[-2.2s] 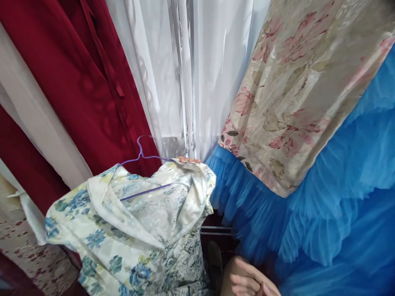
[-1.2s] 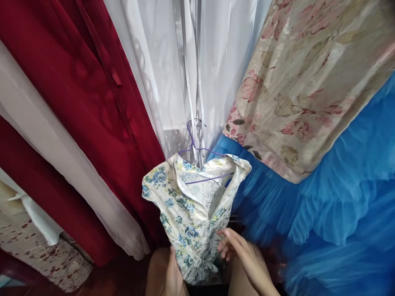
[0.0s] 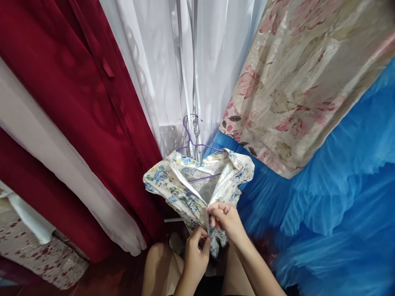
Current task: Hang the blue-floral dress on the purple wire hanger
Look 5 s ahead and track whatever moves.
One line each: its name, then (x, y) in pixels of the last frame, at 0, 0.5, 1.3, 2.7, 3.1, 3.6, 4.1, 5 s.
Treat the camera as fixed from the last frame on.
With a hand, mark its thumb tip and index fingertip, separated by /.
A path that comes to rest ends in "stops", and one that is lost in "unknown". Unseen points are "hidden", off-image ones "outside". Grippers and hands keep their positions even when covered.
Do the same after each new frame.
blue-floral white dress: (196, 201) (186, 198) (190, 199) (229, 241) (236, 251) (228, 221) (203, 212) (198, 197)
left hand: (210, 236)/(210, 241) (203, 226)/(201, 223) (188, 167)/(191, 167) (229, 226)/(230, 221) (211, 252)/(212, 243) (195, 227)/(181, 232) (177, 214)/(170, 226) (162, 144)/(161, 146)
right hand: (207, 208)/(208, 216) (201, 163)/(198, 167) (195, 167)/(194, 172) (228, 245)/(226, 249) (241, 231)/(240, 238) (263, 169)/(261, 169) (222, 152)/(220, 150) (222, 155)/(220, 161)

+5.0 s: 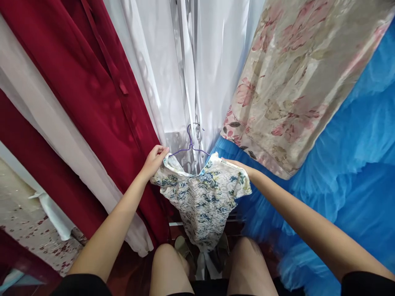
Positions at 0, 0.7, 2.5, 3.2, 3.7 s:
blue-floral white dress: (202, 197) (198, 226) (197, 204) (205, 203) (204, 194)
purple wire hanger: (192, 152) (154, 166) (203, 153) stops
left hand: (169, 150)/(168, 152) (163, 151)/(163, 158) (190, 221)/(186, 214) (192, 221)/(180, 219) (215, 232)/(215, 234)
right hand: (223, 158)/(222, 165) (228, 254)/(205, 228) (207, 216)/(207, 229) (216, 216)/(218, 230) (207, 190)/(212, 204)

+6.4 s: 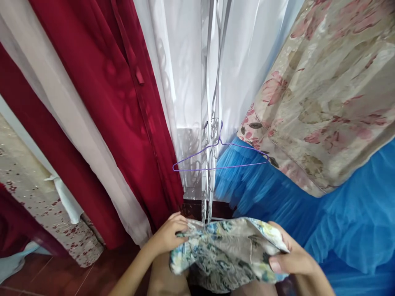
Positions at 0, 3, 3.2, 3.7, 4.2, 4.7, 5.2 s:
blue-floral white dress: (228, 253) (235, 232) (223, 226) (207, 218) (196, 212) (196, 214) (208, 204)
purple wire hanger: (220, 153) (226, 168) (222, 165) (214, 159) (207, 153) stops
left hand: (193, 243)/(191, 242) (190, 172)/(190, 157) unknown
right hand: (263, 252)/(264, 239) (315, 247)/(293, 228) unknown

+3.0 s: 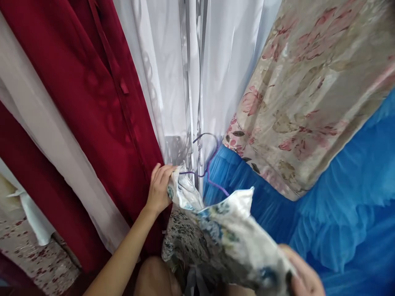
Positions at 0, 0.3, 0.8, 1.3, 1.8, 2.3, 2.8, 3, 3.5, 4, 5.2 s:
blue-floral white dress: (216, 243) (206, 236) (192, 228) (182, 223) (182, 225) (194, 213) (191, 217) (186, 222) (189, 210) (192, 230) (219, 226)
purple wire hanger: (207, 177) (203, 173) (196, 167) (190, 162) stops

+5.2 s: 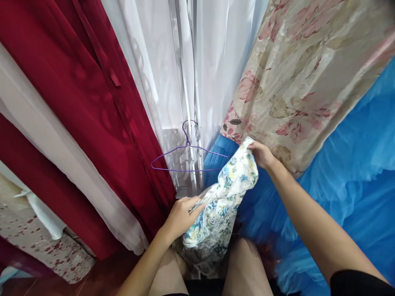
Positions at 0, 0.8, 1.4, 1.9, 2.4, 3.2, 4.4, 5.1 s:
blue-floral white dress: (219, 210) (197, 193) (199, 194) (145, 257) (209, 215) (194, 204) (196, 211) (206, 198)
purple wire hanger: (188, 155) (188, 155) (178, 145) (126, 191) (216, 149) (198, 156) stops
left hand: (203, 204)/(199, 213) (149, 159)/(149, 153) (166, 157)/(164, 161) (165, 157)/(166, 178) unknown
right hand: (244, 146)/(244, 148) (213, 157)/(212, 160) (237, 145)/(229, 152) (205, 192)/(200, 180) (262, 171)/(260, 177) (208, 221)/(208, 233) (207, 226)/(214, 238) (214, 197)/(212, 210)

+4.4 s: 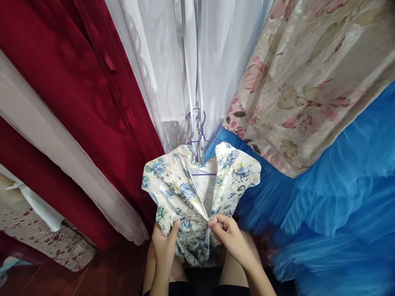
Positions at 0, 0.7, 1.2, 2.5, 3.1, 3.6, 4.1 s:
blue-floral white dress: (197, 206) (207, 193) (205, 191) (218, 189) (227, 224) (252, 249) (194, 203)
left hand: (180, 220)/(168, 212) (216, 230)/(219, 235) (205, 194)/(207, 186) unknown
right hand: (209, 220)/(216, 233) (216, 192)/(214, 204) (210, 167)/(207, 177) (205, 192)/(205, 202) (234, 208)/(224, 218) (267, 223)/(260, 220) (229, 185)/(223, 170)

